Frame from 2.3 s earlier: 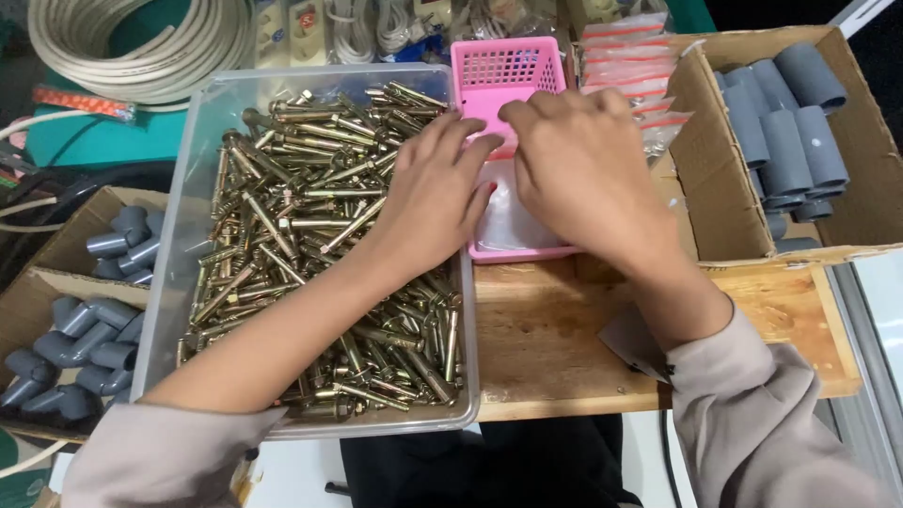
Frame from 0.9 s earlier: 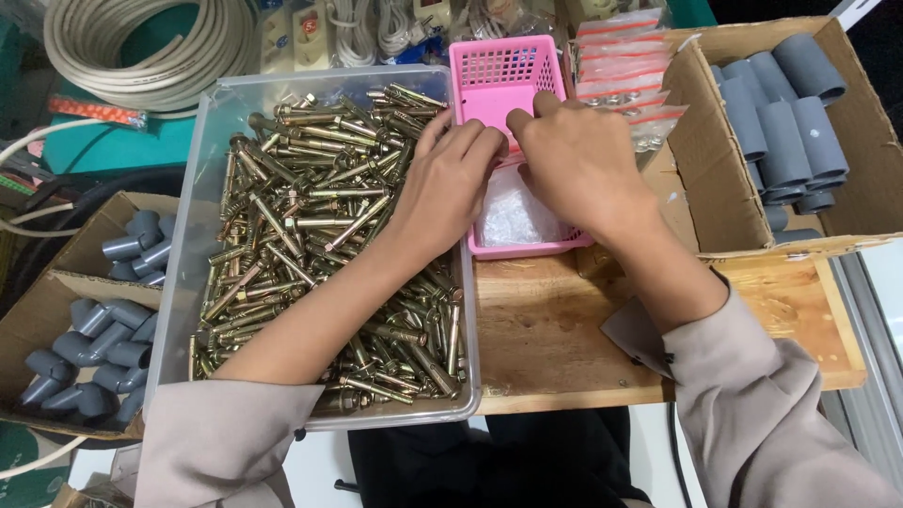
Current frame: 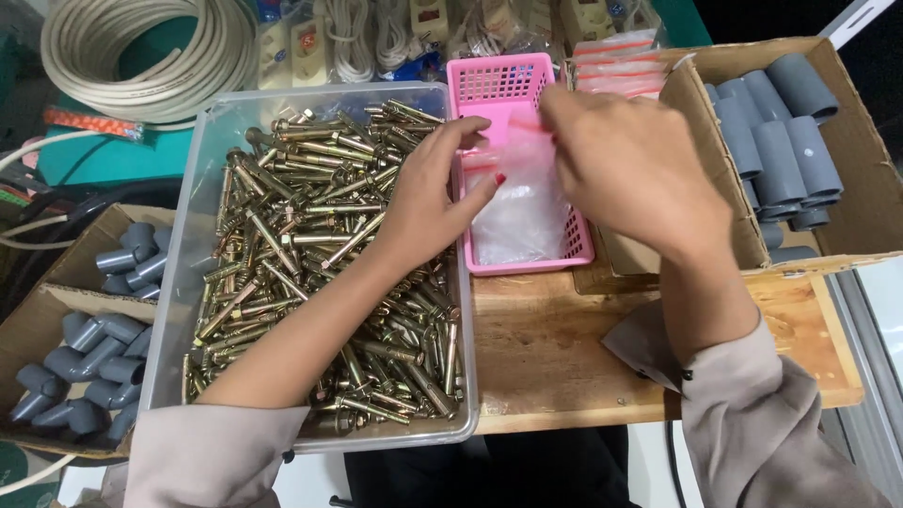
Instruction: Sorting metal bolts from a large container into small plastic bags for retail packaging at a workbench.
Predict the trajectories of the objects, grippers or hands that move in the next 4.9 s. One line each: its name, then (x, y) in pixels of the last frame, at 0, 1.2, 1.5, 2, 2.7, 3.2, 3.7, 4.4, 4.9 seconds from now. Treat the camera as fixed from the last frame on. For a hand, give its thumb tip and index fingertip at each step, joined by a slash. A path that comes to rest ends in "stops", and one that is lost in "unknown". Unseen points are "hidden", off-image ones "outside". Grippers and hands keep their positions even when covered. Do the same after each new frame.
clear zip bag with red seal: (525, 181) (495, 227) (501, 216) (499, 210) (501, 222) (516, 239) (548, 241) (559, 240) (568, 197)
left hand: (499, 179)/(487, 127) (496, 193)/(501, 180) (492, 188)/(502, 167) (481, 178)/(491, 173) (489, 186)/(494, 181) (497, 216)/(505, 214) (504, 250)/(501, 250) (485, 303)/(478, 299) (481, 285)/(478, 294)
right hand: (572, 138)/(570, 127) (510, 161)/(511, 164) (522, 157)/(510, 151) (536, 156)/(540, 161) (516, 175)/(523, 183) (559, 176)/(558, 189) (577, 164)/(589, 179) (584, 164)/(603, 181) (608, 114)/(631, 141)

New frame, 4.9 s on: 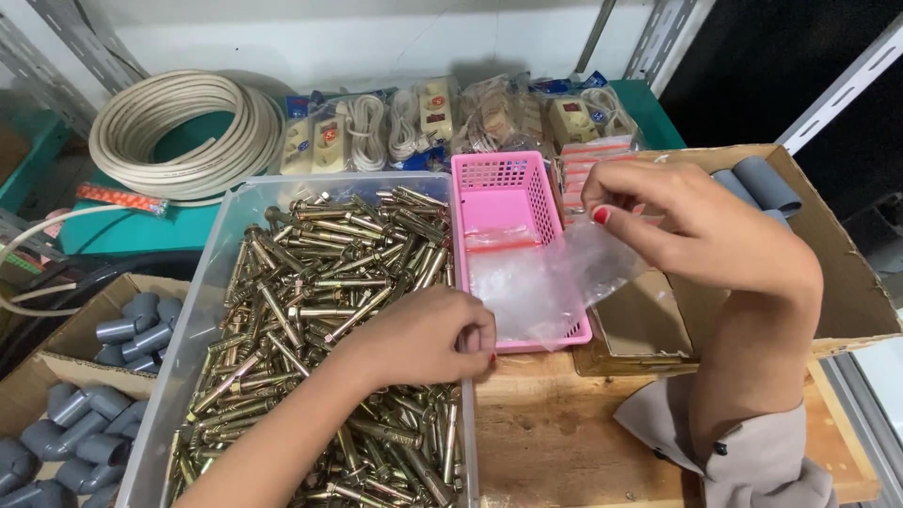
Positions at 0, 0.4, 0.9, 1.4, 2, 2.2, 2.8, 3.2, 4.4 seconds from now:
clear zip bag with red seal: (562, 279) (552, 239) (509, 192) (506, 201) (505, 190) (463, 209) (393, 249) (404, 233) (564, 214)
left hand: (480, 362)/(477, 372) (508, 341)/(511, 292) (480, 253)/(492, 262) (501, 281)/(499, 276) (504, 294)/(506, 258) (505, 299)/(509, 276) (490, 274)/(498, 283) (501, 271)/(500, 257) (478, 283)/(463, 318)
right hand: (593, 208)/(615, 231) (621, 152)/(620, 175) (583, 184)/(580, 110) (577, 194)/(595, 210) (578, 182)/(606, 197) (541, 201)/(557, 215) (479, 244)/(519, 256) (499, 262)/(502, 271) (622, 265)/(626, 263)

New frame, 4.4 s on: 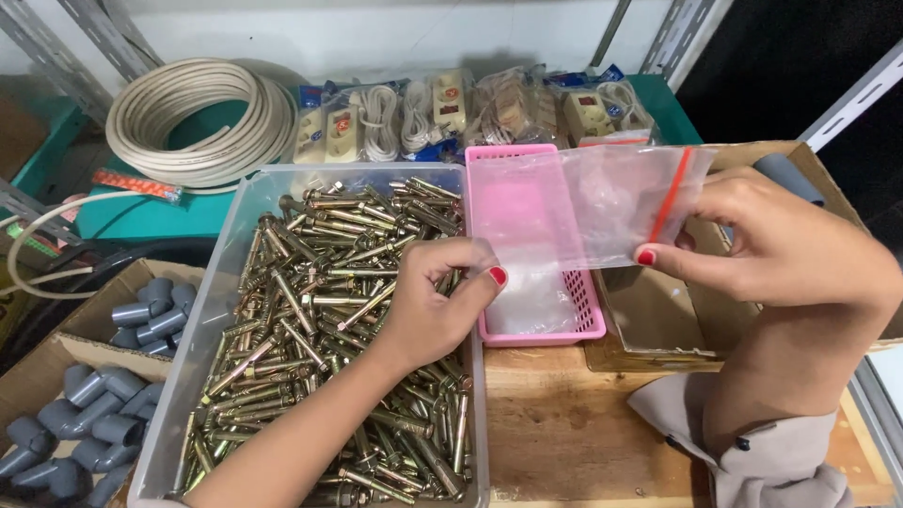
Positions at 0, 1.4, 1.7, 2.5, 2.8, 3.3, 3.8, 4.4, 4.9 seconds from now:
clear zip bag with red seal: (586, 207) (562, 255) (575, 254) (535, 303) (547, 315) (624, 291) (622, 287) (633, 256) (544, 309)
left hand: (497, 275)/(481, 310) (502, 257)/(514, 265) (491, 261)/(499, 276) (527, 319)/(555, 301) (529, 329)/(561, 309) (562, 375)/(590, 344) (564, 384)/(588, 351) (537, 364)/(544, 359) (523, 298)/(525, 268)
right hand: (643, 260)/(647, 258) (623, 234)/(653, 262) (640, 227)/(663, 257) (559, 275)/(581, 287) (543, 275)/(569, 290) (613, 235)/(647, 253) (618, 233)/(658, 250) (650, 186)/(694, 213) (526, 282)/(517, 284)

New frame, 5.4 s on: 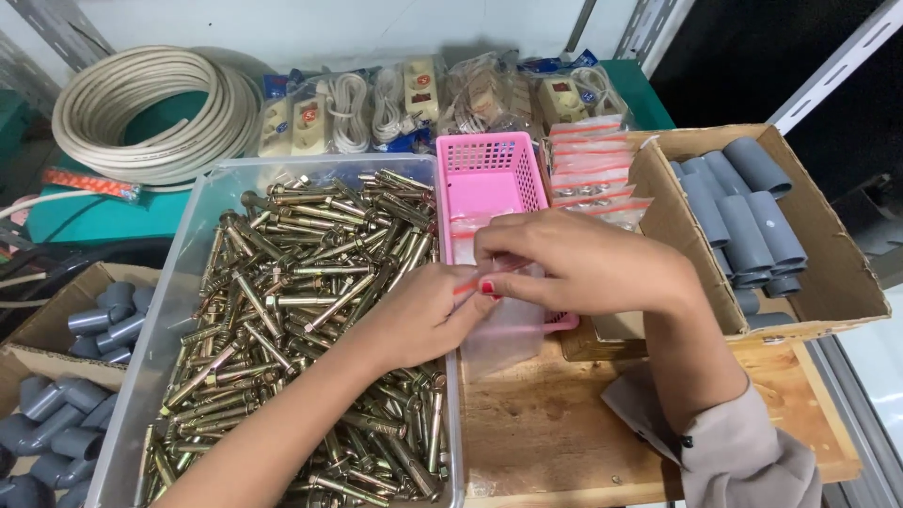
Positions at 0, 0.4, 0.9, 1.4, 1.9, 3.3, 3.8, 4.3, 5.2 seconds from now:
clear zip bag with red seal: (501, 319) (471, 261) (522, 289) (514, 291) (492, 288) (429, 244) (427, 235) (503, 268) (493, 241)
left hand: (499, 291)/(483, 317) (448, 230)/(474, 232) (468, 253)/(485, 249) (457, 234)/(467, 244) (450, 228)/(458, 241) (381, 173)/(391, 194) (375, 170)/(392, 185) (453, 222)/(466, 224) (469, 313)/(472, 279)
right hand: (492, 285)/(476, 275) (524, 236)/(492, 145) (524, 256)/(505, 267) (498, 336)/(454, 300) (482, 324)/(430, 299) (486, 394)/(422, 347) (556, 371)/(495, 332) (504, 277)/(493, 271) (481, 281)/(497, 238)

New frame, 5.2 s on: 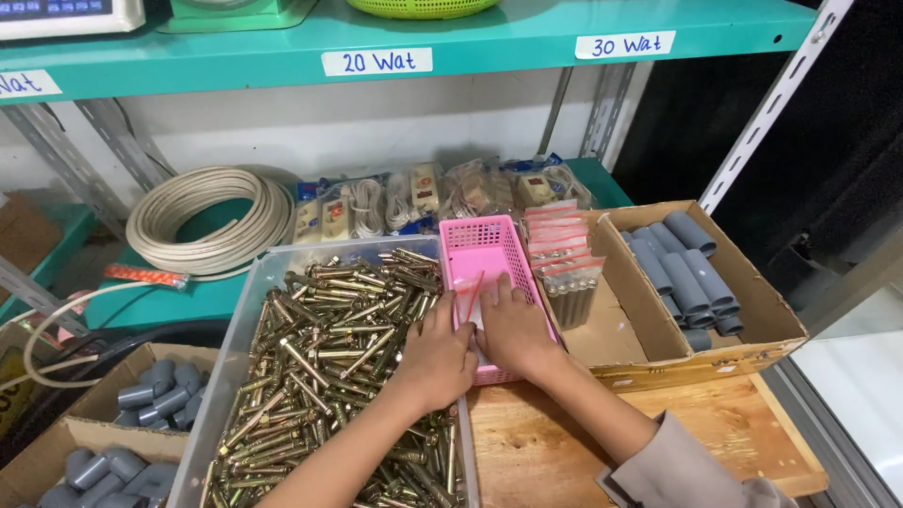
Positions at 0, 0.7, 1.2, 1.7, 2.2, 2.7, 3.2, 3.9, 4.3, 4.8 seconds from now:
left hand: (469, 356)/(471, 331) (471, 357)/(473, 324) (469, 359)/(471, 333) (471, 359)/(475, 334) (472, 360)/(473, 335) (444, 332)/(461, 309) (358, 295)/(369, 252) (358, 319)/(370, 298) (381, 315)/(375, 300) (411, 311)/(412, 258)
right hand: (479, 333)/(489, 298) (479, 327)/(481, 289) (484, 319)/(500, 257) (479, 323)/(486, 270) (482, 325)/(484, 289) (484, 321)/(492, 301) (478, 313)/(471, 280) (386, 306)/(372, 276) (392, 303)/(381, 290) (441, 315)/(435, 304)

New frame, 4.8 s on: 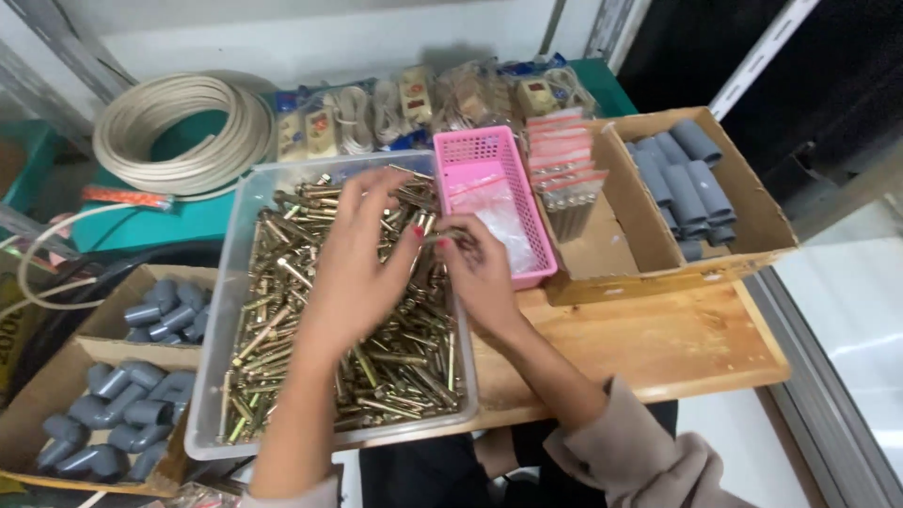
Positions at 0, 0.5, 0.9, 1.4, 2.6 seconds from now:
brass-colored anchor bolt: (427, 240) (562, 338) (543, 342) (530, 350) (525, 351)
left hand: (412, 234)/(411, 179) (565, 362)/(553, 332) (549, 348)/(553, 333) (528, 358)/(538, 347) (522, 360)/(532, 352)
right hand: (441, 237)/(434, 225) (576, 333)/(571, 333) (562, 337)/(552, 334) (560, 340)/(553, 348) (555, 351)/(546, 337)

